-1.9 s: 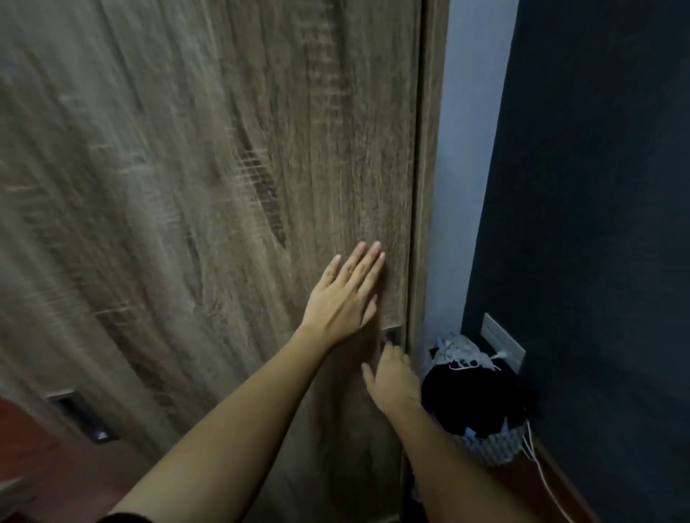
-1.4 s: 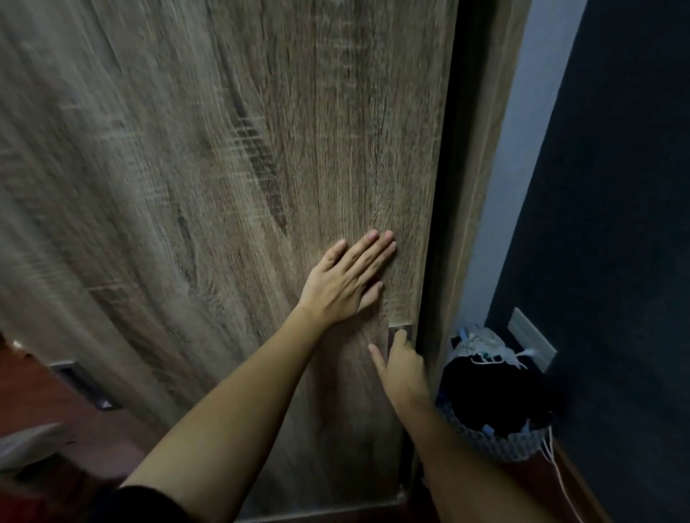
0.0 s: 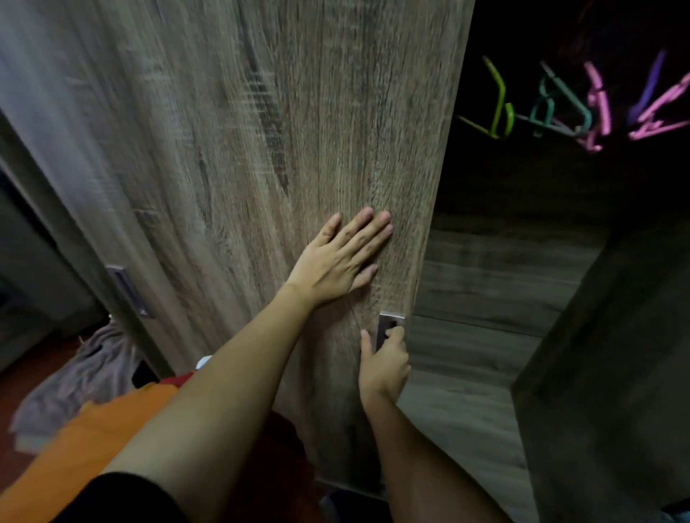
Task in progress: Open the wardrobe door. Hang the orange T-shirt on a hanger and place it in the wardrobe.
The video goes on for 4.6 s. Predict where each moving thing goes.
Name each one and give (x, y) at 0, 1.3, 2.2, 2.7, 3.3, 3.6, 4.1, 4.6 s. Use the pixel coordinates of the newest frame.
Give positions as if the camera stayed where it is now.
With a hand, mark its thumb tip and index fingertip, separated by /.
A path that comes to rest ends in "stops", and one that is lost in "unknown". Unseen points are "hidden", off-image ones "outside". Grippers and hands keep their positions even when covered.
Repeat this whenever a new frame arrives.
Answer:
wooden sliding wardrobe door: (232, 189) (209, 175) stops
orange T-shirt: (81, 448) outside outside (617, 462) (644, 496) outside outside outside
left hand: (377, 260)/(388, 219) (71, 473)/(32, 452) (91, 324)/(30, 276) (449, 255)/(420, 264) (552, 197)/(563, 175) (584, 165)/(603, 133) (508, 182)/(505, 160) outside
right hand: (368, 329)/(387, 332) (137, 388)/(176, 370) (166, 208)/(163, 231) (644, 44)/(664, 53) (652, 282)/(634, 245) (604, 280)/(607, 238) outside outside

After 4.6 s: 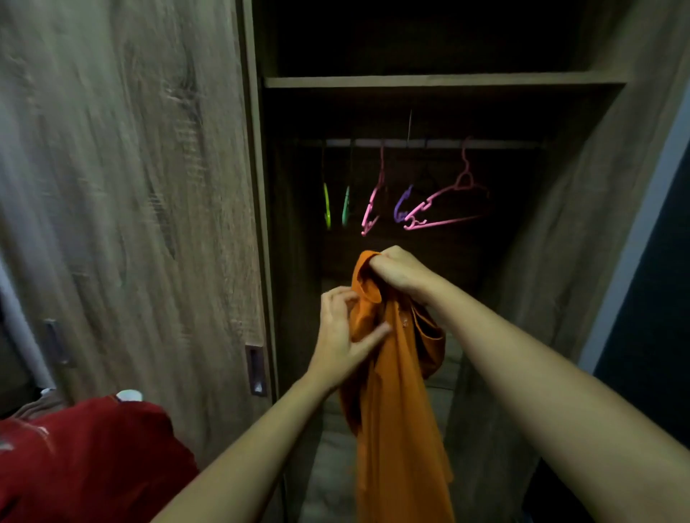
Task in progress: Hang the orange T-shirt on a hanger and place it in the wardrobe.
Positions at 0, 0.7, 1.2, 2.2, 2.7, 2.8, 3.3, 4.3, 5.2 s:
orange T-shirt: (397, 399) (348, 403) (380, 376) (376, 370) (372, 339) (385, 333) (406, 323) (402, 390) (392, 399)
lime-green plastic hanger: (327, 201) (327, 201) (327, 201) (327, 201) (327, 201) (327, 201) (322, 190) (318, 311) (375, 305)
left hand: (380, 325)/(364, 296) (315, 266)/(310, 279) (320, 249)/(324, 260) (313, 255)/(309, 271) (318, 186)/(307, 192) (321, 178)/(308, 183) (321, 177)/(320, 181) (278, 340)/(280, 325) (314, 323)/(316, 299)
right hand: (365, 264)/(365, 282) (429, 301)/(431, 312) (437, 270)/(440, 260) (434, 282)/(403, 285) (406, 275)/(377, 268) (399, 280)/(372, 270) (408, 288)/(387, 273) (412, 315)/(398, 289) (372, 285)/(378, 281)

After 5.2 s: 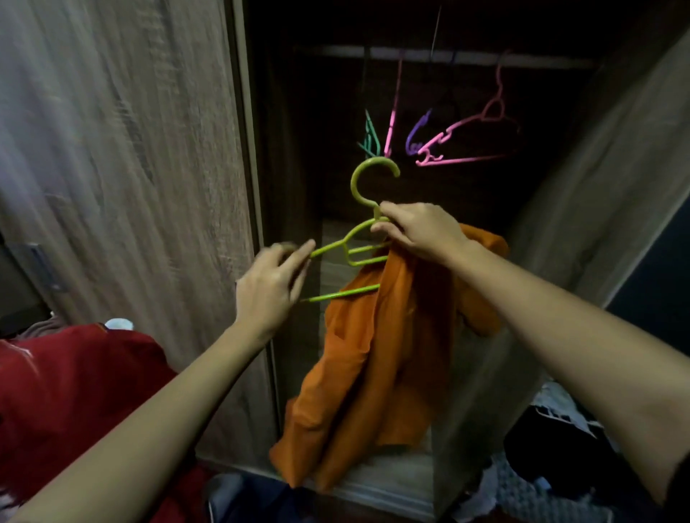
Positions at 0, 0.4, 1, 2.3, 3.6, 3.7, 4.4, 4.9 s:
orange T-shirt: (383, 350) (399, 365) (381, 393) (368, 375) (348, 404) (338, 402) (318, 313) (342, 227)
lime-green plastic hanger: (372, 250) (380, 252) (394, 302) (366, 269) (345, 296) (341, 286) (339, 185) (337, 81)
left hand: (302, 266)/(306, 239) (332, 359)/(318, 356) (327, 308)/(313, 312) (262, 294)/(271, 308) (289, 336)/(265, 344) (279, 314)/(259, 327) (317, 243)/(316, 232) (343, 137)/(349, 135)
right hand: (371, 226)/(379, 223) (385, 218)/(385, 215) (398, 285)/(406, 285) (425, 269)/(427, 275) (400, 285)/(398, 287) (396, 271)/(398, 269) (317, 201)/(323, 199) (327, 90)/(322, 113)

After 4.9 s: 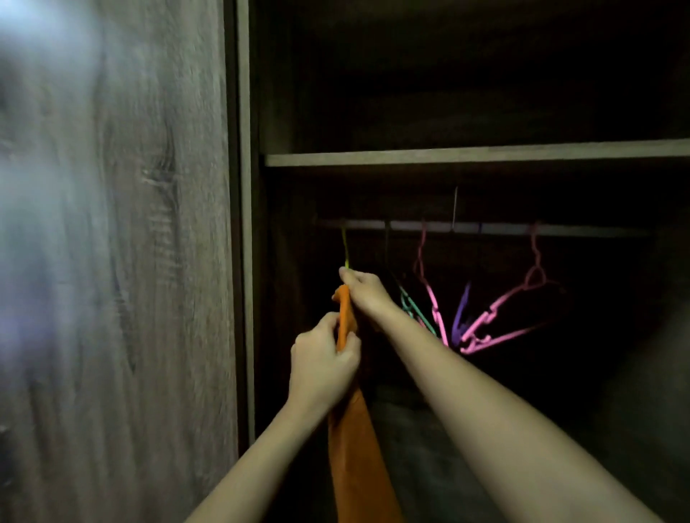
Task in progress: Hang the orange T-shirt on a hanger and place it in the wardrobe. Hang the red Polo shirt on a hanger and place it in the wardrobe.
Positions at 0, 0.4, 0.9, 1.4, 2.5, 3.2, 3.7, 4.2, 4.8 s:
orange T-shirt: (356, 442) (344, 393) (333, 411) (306, 421) stops
lime-green plastic hanger: (347, 264) (350, 242) (344, 256) hidden hidden hidden hidden hidden hidden
left hand: (355, 325)/(362, 325) (361, 292)/(360, 295) (351, 306)/(333, 288) outside outside outside outside outside (246, 481)/(258, 489)
right hand: (339, 264)/(333, 289) (345, 253)/(343, 269) (341, 232)/(338, 236) (184, 452)/(164, 473) outside (83, 494)/(73, 467) outside outside (435, 504)/(437, 490)

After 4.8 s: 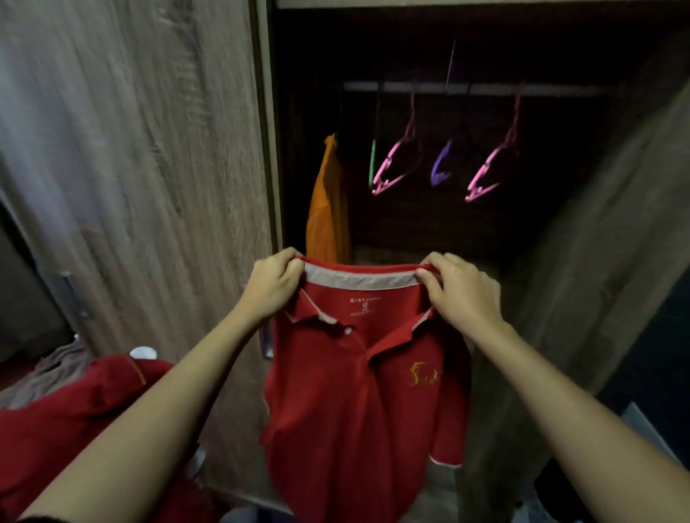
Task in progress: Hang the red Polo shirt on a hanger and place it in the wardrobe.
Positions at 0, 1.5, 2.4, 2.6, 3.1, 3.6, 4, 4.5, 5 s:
red polo shirt with white trim: (361, 388) (438, 290) (386, 396) (384, 378) (346, 391) (380, 393) (366, 412) (356, 404) (377, 409)
mint-green plastic hanger: (373, 162) (371, 137) (281, 295) (295, 317) (306, 293) (317, 249) (364, 292) (365, 279) (366, 299)
left hand: (296, 261)/(302, 271) (374, 142)/(364, 147) (228, 316)/(208, 342) (245, 328)/(226, 352) (268, 300)/(250, 317) (301, 363)/(297, 335) (239, 332)/(246, 339) (228, 298)/(234, 302) (241, 295)/(242, 301)
right hand: (418, 269)/(420, 267) (431, 234)/(426, 237) (420, 302)/(396, 277) (402, 299)/(381, 268) (335, 267)/(352, 257) (365, 240)/(386, 237) (411, 292)/(417, 281) (417, 287)/(415, 272) (413, 304)/(419, 293)

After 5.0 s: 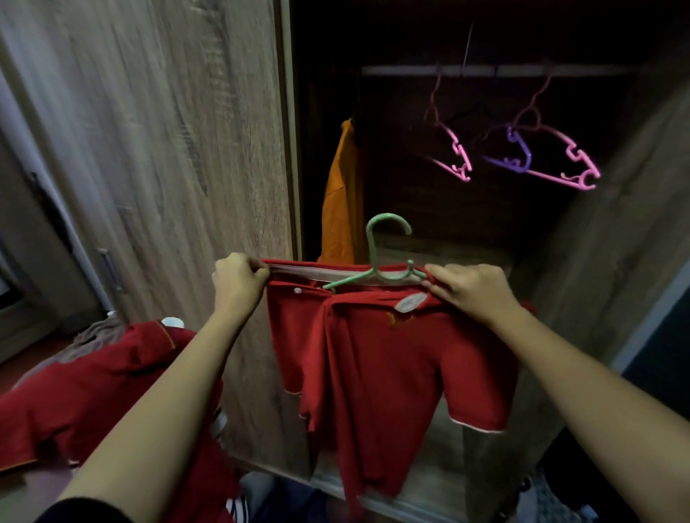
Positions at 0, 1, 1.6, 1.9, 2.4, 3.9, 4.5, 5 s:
orange T-shirt: (343, 210) (343, 210) (343, 210) (343, 210) (343, 210) (342, 228) (349, 212) (346, 221)
red polo shirt with white trim: (383, 367) (339, 340) (338, 345) (335, 339) (348, 364) (407, 234) (395, 194) (380, 213)
mint-green plastic hanger: (377, 276) (313, 209) (338, 219) (330, 213) (346, 234) (388, 133) (398, 83) (392, 99)
left hand: (261, 267)/(262, 273) (245, 234)/(212, 250) (266, 234)/(240, 251) (237, 239)/(247, 224) (221, 283)/(241, 251) (340, 158)/(331, 145) (357, 151)/(354, 149) (354, 153)/(342, 148)
right hand: (421, 277)/(428, 269) (453, 236)/(453, 229) (411, 232)/(410, 236) (411, 222)/(415, 234) (414, 233)/(420, 247) (391, 139)/(387, 139) (393, 97)/(395, 100) (397, 105)/(402, 105)

